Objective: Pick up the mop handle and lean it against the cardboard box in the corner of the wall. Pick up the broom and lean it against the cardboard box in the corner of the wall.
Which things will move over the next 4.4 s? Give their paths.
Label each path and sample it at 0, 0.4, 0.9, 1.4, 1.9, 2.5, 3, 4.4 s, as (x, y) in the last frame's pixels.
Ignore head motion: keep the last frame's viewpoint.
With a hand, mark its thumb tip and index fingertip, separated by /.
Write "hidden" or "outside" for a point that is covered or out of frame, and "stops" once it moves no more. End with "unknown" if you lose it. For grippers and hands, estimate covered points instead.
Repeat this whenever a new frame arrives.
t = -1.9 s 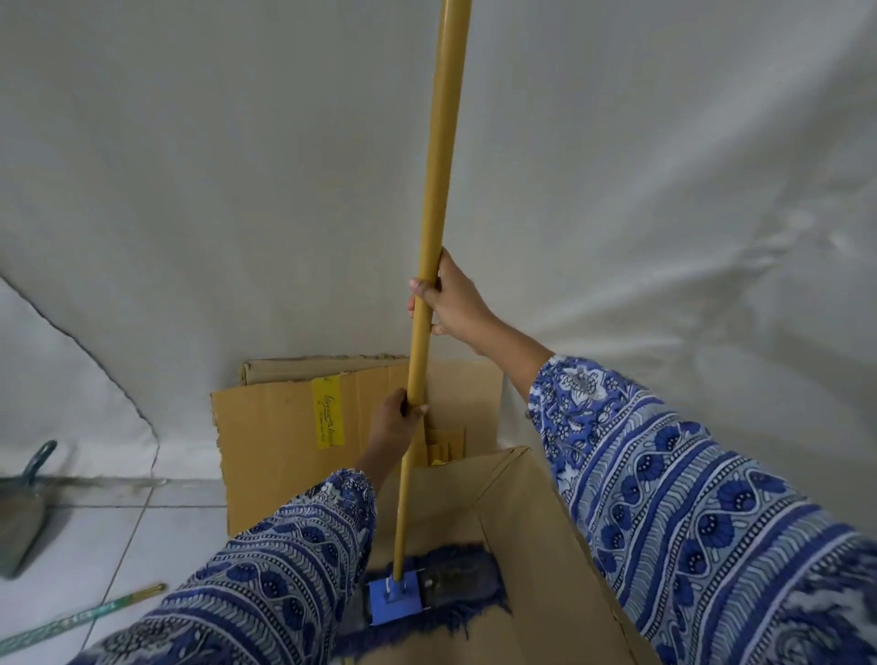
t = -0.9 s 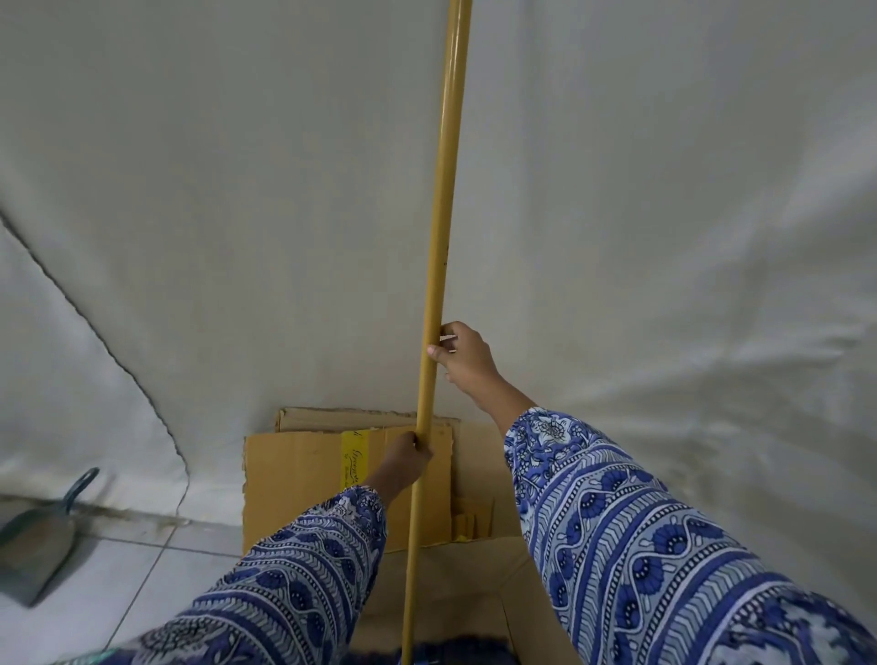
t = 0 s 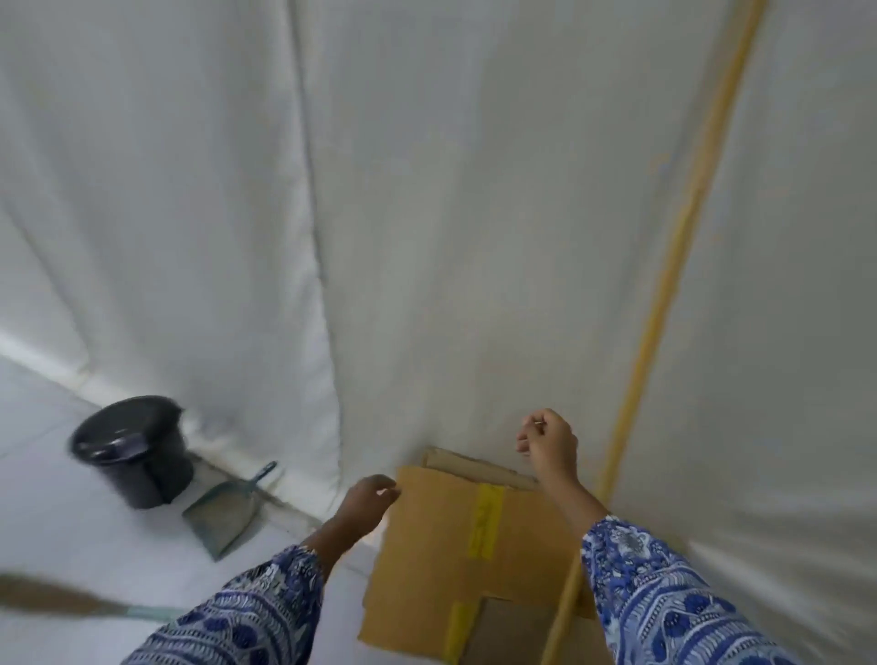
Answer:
grass broom with green and white handle: (137, 612) (137, 612) (137, 612) (137, 612) (138, 619) (175, 477) (247, 503) outside
left hand: (399, 491)/(395, 490) (110, 477)/(119, 482) (105, 507)/(106, 509) (147, 607)/(154, 598) (153, 613)/(166, 607) (177, 501)/(178, 492) (319, 522)/(317, 506) outside
right hand: (529, 423)/(524, 430) (271, 411)/(263, 422) (228, 479)/(220, 480) (219, 622)/(210, 625) (227, 609)/(227, 620) (236, 426)/(232, 429) (358, 409)/(349, 404) (759, 638)/(755, 629)

